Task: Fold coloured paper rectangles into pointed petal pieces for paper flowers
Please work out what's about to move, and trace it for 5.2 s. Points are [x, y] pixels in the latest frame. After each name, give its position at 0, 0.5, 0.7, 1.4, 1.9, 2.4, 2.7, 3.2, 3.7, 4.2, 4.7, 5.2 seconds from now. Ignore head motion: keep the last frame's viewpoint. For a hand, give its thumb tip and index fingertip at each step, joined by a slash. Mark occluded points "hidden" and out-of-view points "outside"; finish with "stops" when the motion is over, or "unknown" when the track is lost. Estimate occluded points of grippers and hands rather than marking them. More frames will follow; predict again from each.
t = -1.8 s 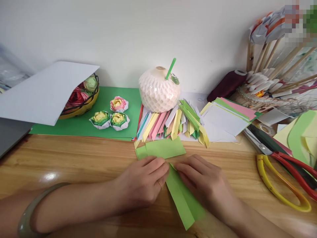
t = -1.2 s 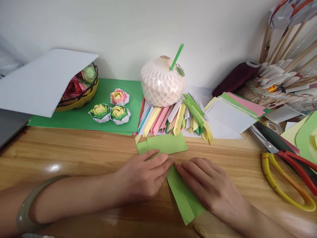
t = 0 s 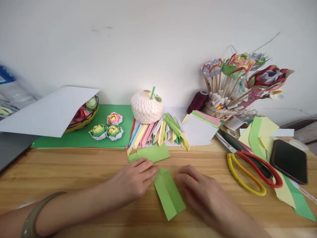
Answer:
light green paper rectangle: [168, 193] [163, 162] [158, 159] [157, 156] [156, 155] [157, 155] [157, 156] [159, 177] [165, 178] [163, 183] stops
left hand: [153, 177]/[158, 173] [150, 189]/[161, 178] [151, 175]/[156, 172] [151, 175]/[153, 176] [149, 172]/[154, 172] [152, 170]/[155, 171] [153, 171]/[155, 172] [150, 168]/[154, 164] [151, 174]/[156, 173] [153, 171]/[156, 171] [151, 173]/[158, 170] [152, 174]/[158, 170]
right hand: [185, 187]/[171, 183] [174, 177]/[166, 171] [165, 168]/[161, 167] [161, 163]/[162, 170] [161, 162]/[162, 169] [161, 162]/[162, 168] [162, 160]/[163, 167] [158, 186]/[152, 175] [165, 164]/[166, 167] [165, 167]/[160, 170] [167, 170]/[162, 173] [167, 171]/[159, 169]

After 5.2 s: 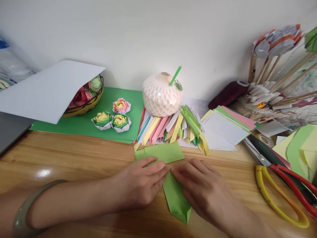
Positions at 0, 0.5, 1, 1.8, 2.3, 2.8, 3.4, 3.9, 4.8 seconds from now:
light green paper rectangle: [175, 195] [180, 193] [180, 185] [168, 155] [166, 157] [167, 156] [166, 156] [166, 155] [163, 155]
left hand: [163, 181]/[170, 175] [165, 181]/[168, 178] [165, 188]/[167, 185] [157, 159]/[160, 159] [154, 159]/[154, 161] [154, 157]/[154, 163] [154, 154]/[156, 159] [154, 151]/[154, 159] [152, 150]/[153, 157]
right hand: [183, 181]/[171, 174] [189, 211]/[187, 198] [215, 209]/[194, 197] [182, 159]/[177, 159] [179, 165]/[176, 162] [180, 167]/[176, 163] [179, 157]/[178, 162] [179, 154]/[180, 160] [184, 161]/[171, 158]

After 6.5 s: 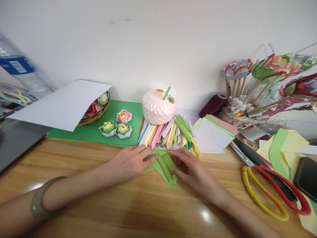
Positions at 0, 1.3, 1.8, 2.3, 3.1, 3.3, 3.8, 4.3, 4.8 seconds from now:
light green paper rectangle: [165, 169] [153, 173] [163, 166] [167, 161] [165, 159] stops
light green paper rectangle: [151, 164] [156, 173] stops
left hand: [146, 159]/[156, 156] [150, 155]/[156, 152] [152, 162]/[156, 162] [153, 163]/[159, 160] [157, 159]/[157, 163] [158, 158]/[157, 162] [158, 157]/[156, 161] [157, 155]/[157, 161] [156, 153]/[155, 157]
right hand: [174, 166]/[167, 154] [166, 174]/[160, 170] [171, 174]/[173, 173] [175, 170]/[169, 158] [177, 160]/[177, 166] stops

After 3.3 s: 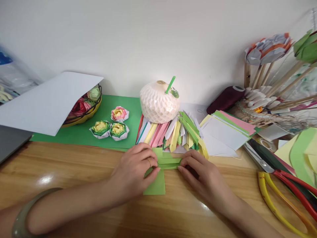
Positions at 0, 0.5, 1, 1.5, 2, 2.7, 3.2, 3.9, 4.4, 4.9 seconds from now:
light green paper rectangle: [168, 164] [167, 163] [168, 162] [167, 162] [164, 164] [164, 165] [166, 166] [168, 169] [166, 173] [164, 174]
left hand: [159, 165]/[158, 169] [158, 162]/[157, 167] [158, 160]/[158, 167] [156, 158]/[156, 162] [157, 181]/[166, 171] [155, 185]/[165, 176] [154, 183]/[164, 176] [154, 182]/[162, 181] [160, 182]/[160, 180] [160, 173]/[158, 179]
right hand: [182, 165]/[182, 172] [180, 163]/[183, 170] [181, 163]/[183, 170] [180, 164]/[183, 170] [174, 188]/[165, 168] [174, 191]/[165, 167] [182, 188]/[170, 165] [195, 174]/[184, 165] [178, 181]/[174, 180] [173, 171]/[172, 174]

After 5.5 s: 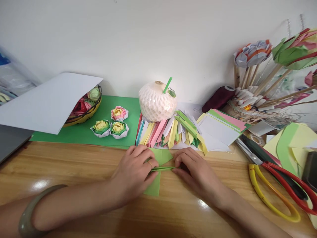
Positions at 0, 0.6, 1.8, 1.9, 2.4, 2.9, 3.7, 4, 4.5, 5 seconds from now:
light green paper rectangle: [162, 169] [165, 178] [199, 116] [194, 118] stops
light green paper rectangle: [155, 181] [155, 181] [154, 178] [153, 179] [162, 179] [162, 179] [164, 170] [166, 167] stops
left hand: [157, 167]/[156, 168] [159, 172]/[161, 179] [149, 168]/[160, 166] [150, 175]/[158, 171] [165, 210]/[163, 190] [166, 203]/[163, 186] [155, 178]/[157, 177] [156, 169]/[157, 173] [151, 160]/[153, 162] [148, 158]/[150, 163]
right hand: [176, 165]/[178, 171] [173, 181]/[170, 185] [218, 129]/[215, 120] [214, 130]/[210, 120] [188, 161]/[178, 154] [175, 189]/[167, 182] [181, 178]/[175, 177] [185, 174]/[182, 180] [183, 166]/[182, 171] [183, 164]/[183, 171]

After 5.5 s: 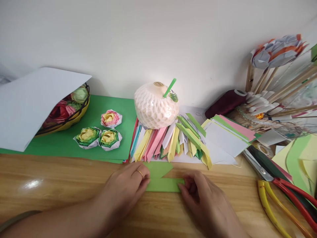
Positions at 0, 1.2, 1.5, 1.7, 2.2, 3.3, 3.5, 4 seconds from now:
light green paper rectangle: [163, 185] [167, 184] [161, 187] [161, 187] [168, 184] [161, 185] [163, 187] [164, 193]
left hand: [143, 173]/[144, 182] [156, 185]/[158, 181] [156, 183]/[154, 182] [156, 182]/[154, 181] [154, 184]/[154, 183] [140, 201]/[151, 190] [134, 202]/[147, 191] [123, 214]/[140, 195]
right hand: [185, 181]/[186, 184] [180, 190]/[172, 177] [168, 205]/[162, 185] [168, 204]/[161, 184] [167, 215]/[156, 195] [175, 232]/[177, 192] [185, 231]/[183, 191] [193, 206]/[187, 185]

